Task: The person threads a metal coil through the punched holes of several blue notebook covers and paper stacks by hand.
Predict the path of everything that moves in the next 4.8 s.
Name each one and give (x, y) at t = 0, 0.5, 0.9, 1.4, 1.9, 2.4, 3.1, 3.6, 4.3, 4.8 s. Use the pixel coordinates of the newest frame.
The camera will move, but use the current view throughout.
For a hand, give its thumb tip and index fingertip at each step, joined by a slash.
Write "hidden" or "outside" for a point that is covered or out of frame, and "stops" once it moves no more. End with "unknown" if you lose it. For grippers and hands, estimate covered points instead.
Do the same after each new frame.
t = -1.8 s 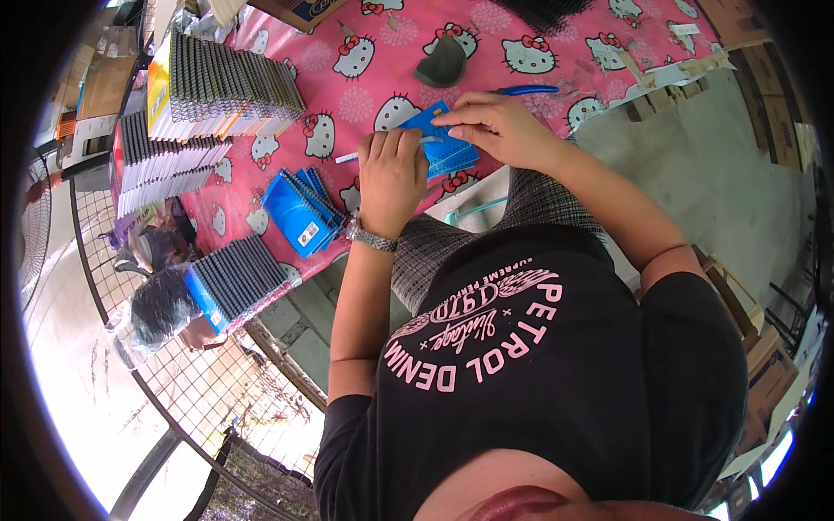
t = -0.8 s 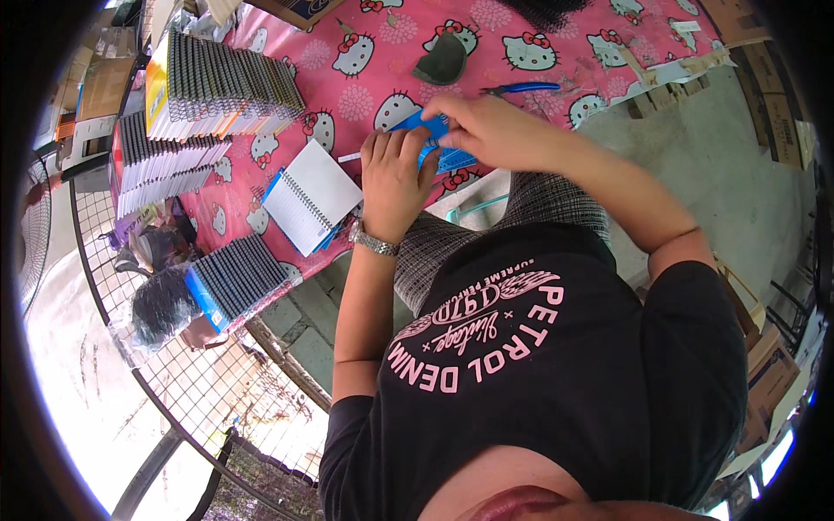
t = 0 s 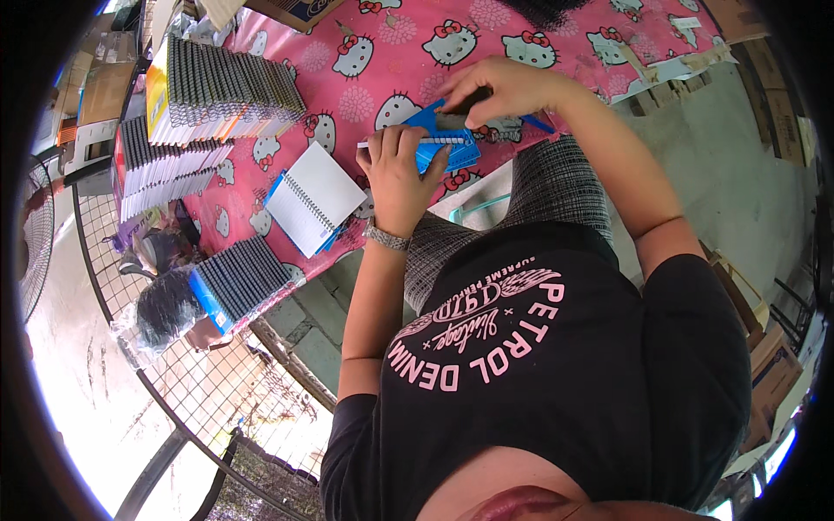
dark green rubber pad: (459, 112) (452, 124) (416, 123) (465, 59) stops
blue-handled cutting pliers: (532, 117) (532, 117) (532, 117) (509, 90) (441, 169) (399, 174) (402, 223) (357, 277) (368, 264) (541, 89)
small blue notebook: (427, 146) (423, 150) (424, 151) (415, 134) (417, 131) (411, 125) (268, 207) (265, 231) (297, 217) (292, 216)
black spiral coil: (439, 141) (435, 142) (422, 142) (398, 117) (405, 109) (402, 112) (251, 220) (258, 247) (316, 196) (311, 199)
left hand: (446, 151)/(424, 134) (441, 152)/(415, 130) (401, 152)/(389, 133) (378, 146)/(370, 137) (379, 144)/(370, 138) (379, 154)/(373, 143) (282, 235)/(282, 236) (277, 262)/(272, 264) (296, 243)/(282, 240) (305, 230)/(286, 231)
right hand: (481, 126)/(444, 118) (470, 134)/(439, 122) (440, 132)/(414, 121) (500, 95)/(506, 48) (456, 192)/(442, 145) (423, 191)/(400, 151) (411, 231)/(386, 208) (386, 274)/(354, 257) (396, 251)/(361, 231) (524, 43)/(528, 18)

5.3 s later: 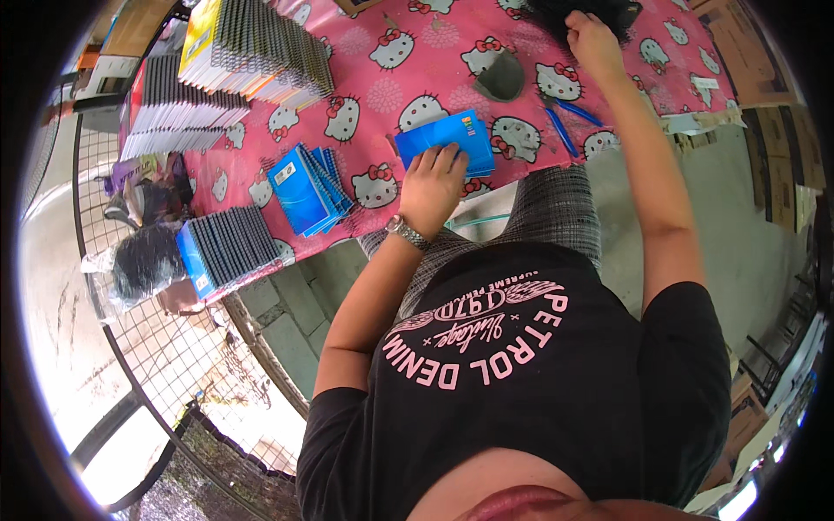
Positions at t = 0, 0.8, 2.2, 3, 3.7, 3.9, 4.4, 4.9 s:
dark green rubber pad: (500, 76) (500, 76) (500, 76) (500, 76) (500, 76) (504, 70) (473, 120) (458, 131)
black spiral coil: hidden (535, 111) (486, 132) (463, 144) (462, 152) (454, 155) (445, 152) (446, 147)
left hand: (461, 174)/(464, 155) (445, 167)/(451, 151) (425, 149)/(433, 124) (443, 155)/(438, 144) (456, 158)/(454, 144) (458, 158)/(451, 144) (453, 162)/(436, 144) (451, 159)/(430, 136)
right hand: (563, 31)/(566, 22) (540, 114)/(517, 90) (481, 147)/(489, 110) (475, 149)/(466, 137) (472, 153)/(465, 129) (481, 111)/(482, 92) (491, 142)/(460, 129) (486, 138)/(454, 127)

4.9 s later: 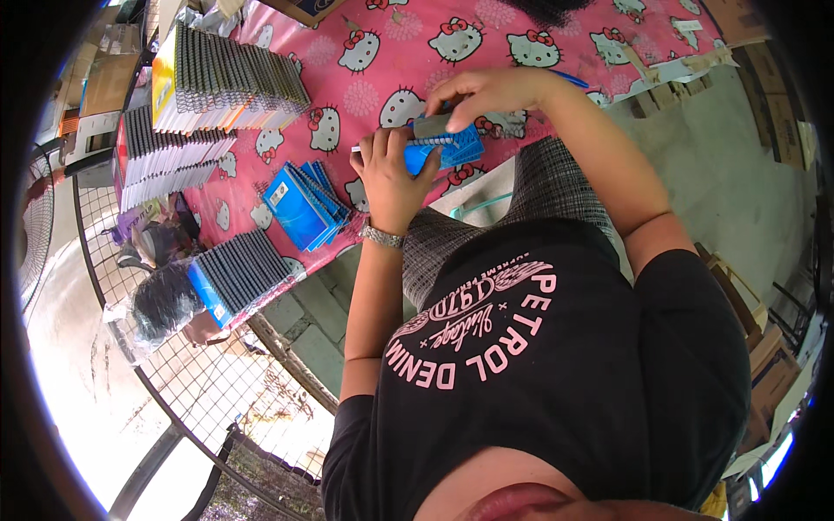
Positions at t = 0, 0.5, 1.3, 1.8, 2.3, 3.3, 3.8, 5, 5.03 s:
dark green rubber pad: (434, 124) (423, 122) (403, 126) (467, 57) stops
blue-handled cutting pliers: (568, 81) (568, 81) (568, 81) (568, 81) (437, 162) (441, 145) (544, 101) stops
small blue notebook: (422, 151) (425, 151) (422, 148) (422, 141) (408, 131) (355, 138) (291, 208) (299, 208) (299, 208)
black spiral coil: (429, 141) (427, 141) (430, 136) (410, 118) (393, 115) (355, 134) hidden (282, 219) (282, 219)
left hand: (436, 152)/(411, 133) (411, 153)/(399, 134) (398, 150)/(386, 134) (381, 146)/(373, 136) (376, 146)/(370, 140) (322, 172)/(318, 162) (338, 167)/(329, 148) (432, 143)/(421, 128) (434, 142)/(422, 128)
right hand: (464, 125)/(431, 120) (439, 122)/(417, 117) (430, 123)/(399, 125) (474, 78)/(466, 38) (458, 180)/(444, 133) (459, 157)/(440, 120) (526, 13)/outside (469, 125)/(459, 114) (471, 122)/(461, 111)

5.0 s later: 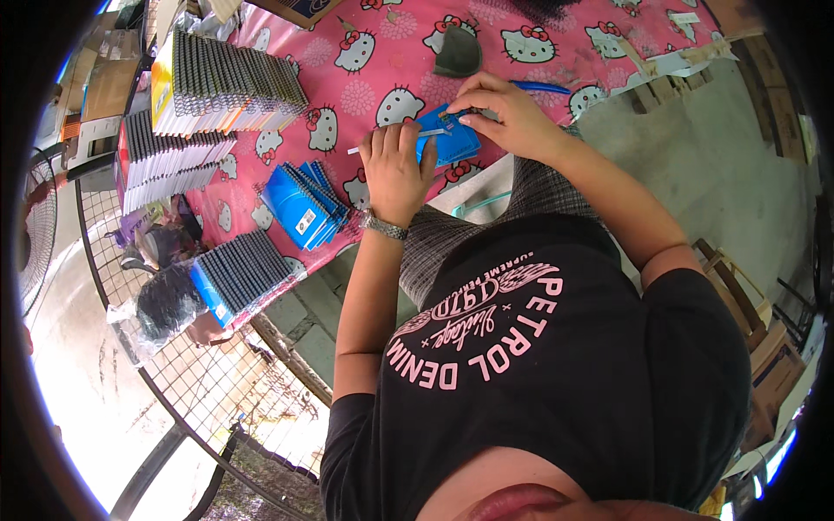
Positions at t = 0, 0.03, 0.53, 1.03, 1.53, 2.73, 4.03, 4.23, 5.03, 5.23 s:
dark green rubber pad: (457, 52) (457, 52) (457, 52) (457, 52) (450, 63) (413, 121) (448, 60) stops
blue-handled cutting pliers: (537, 90) (537, 90) (537, 90) (537, 90) (537, 90) (537, 90) (445, 156) (409, 166) (518, 102) (518, 102)
small blue notebook: (424, 137) (424, 136) (424, 135) (428, 135) (425, 143) (424, 147) (414, 129) (413, 120) (286, 213) (286, 206)
black spiral coil: (459, 113) (459, 112) (450, 124) (448, 130) (434, 138) (423, 133) (398, 113) (398, 113) (304, 199) (302, 195)
left hand: (428, 140)/(417, 125) (429, 138)/(418, 124) (431, 134)/(416, 124) (439, 140)/(434, 121) (432, 145)/(418, 124) (406, 144)/(389, 126) (378, 146)/(375, 142) (377, 152)/(374, 147) (287, 245)/(279, 243) (293, 224)/(275, 221)
right hand: (465, 120)/(454, 110) (467, 117)/(456, 106) (471, 121)/(462, 112) (461, 133)/(441, 100) (455, 82)/(440, 59) (433, 128)/(413, 115) (469, 174)/(455, 129) (428, 187)/(407, 146) (519, 63)/(520, 44) (527, 17)/(530, 7)

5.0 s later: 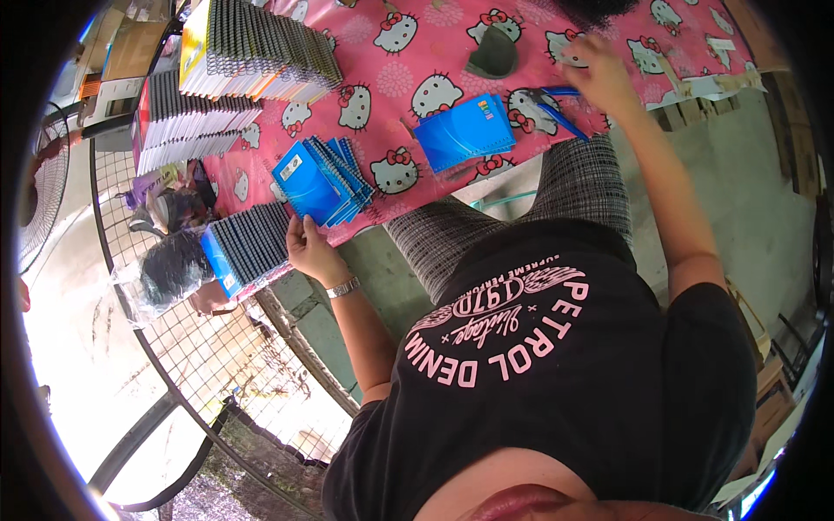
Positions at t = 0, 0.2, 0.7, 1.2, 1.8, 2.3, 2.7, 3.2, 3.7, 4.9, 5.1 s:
dark green rubber pad: (493, 53) (493, 53) (493, 53) (493, 53) (493, 53) (494, 56) (496, 53) (496, 53) (489, 110) (462, 100) (486, 67)
small blue notebook: (460, 134) (460, 134) (464, 124) (464, 120) (470, 123) (475, 123) (473, 125) (473, 126) (458, 137) (465, 132) (467, 129)
black spiral coil: hidden hidden (579, 27) (501, 102) (495, 110) (485, 117) (485, 115) (486, 119) (465, 130) (465, 122) (463, 117)
left hand: (306, 216)/(298, 213) (316, 195)/(298, 190) (465, 162)/(477, 143) (461, 121)/(450, 107) (485, 121)/(479, 100) (484, 123)/(478, 107) (476, 120)/(473, 106) (481, 126)/(474, 110) (470, 138)/(453, 118) (447, 131)/(432, 115) (445, 127)/(431, 111)
right hand: (563, 66)/(565, 47) (575, 23)/(578, 13) (565, 34)/(558, 15) (496, 103)/(487, 92) (501, 116)/(488, 90) (487, 69)/(495, 50) (500, 114)/(500, 108) (495, 122)/(491, 107) (501, 117)/(477, 104) (485, 111)/(452, 103) (489, 92)/(475, 64)

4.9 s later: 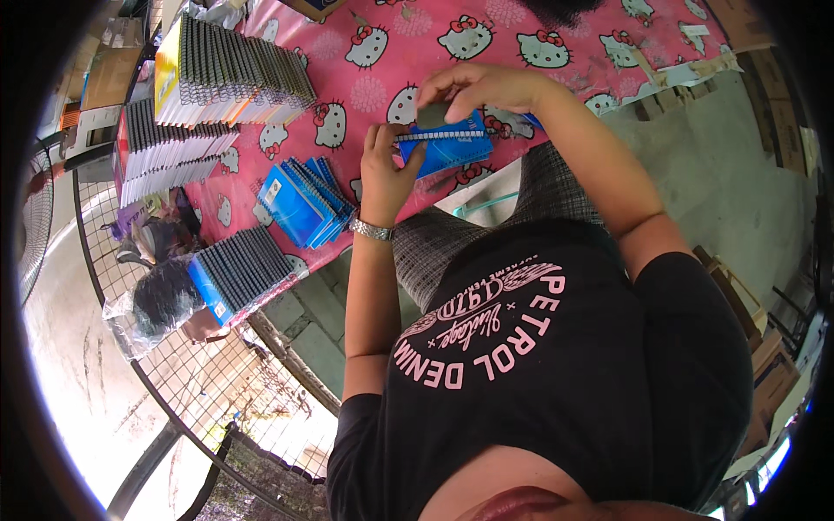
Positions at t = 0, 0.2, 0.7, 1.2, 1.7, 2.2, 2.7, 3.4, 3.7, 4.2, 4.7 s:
dark green rubber pad: (434, 113) (456, 76) (479, 58) (479, 58) (479, 58) (479, 58) (479, 58) (479, 58) (479, 58) (474, 73) (470, 111)
blue-handled cutting pliers: (530, 119) (530, 119) (488, 145) (431, 183) (558, 103) stops
small blue notebook: (440, 145) (441, 141) (434, 128) (419, 121) (302, 209) stops
black spiral coil: (439, 134) (437, 129) (417, 108) (418, 114) (350, 159) (279, 218) stops
black spiral coil: hidden hidden hidden hidden hidden hidden (499, 106) (476, 120) (469, 128) (455, 136) (452, 137)
left hand: (422, 145)/(406, 129) (420, 140)/(404, 126) (392, 142)/(388, 134) (389, 154)/(383, 142) (268, 173)/(263, 164) (459, 168)/(462, 150) (444, 136)/(436, 121) (449, 137)/(438, 122) (462, 140)/(457, 120) (455, 142)/(438, 124) (459, 145)/(434, 124)
right hand: (458, 122)/(424, 117) (461, 100)/(445, 74) (500, 175)/(493, 126) (436, 191)/(419, 161) (541, 37)/(536, 12) (547, 2)/outside (488, 113)/(476, 104) (489, 129)/(475, 115) (486, 126)/(474, 102) (480, 92)/(462, 76) (484, 122)/(454, 117)

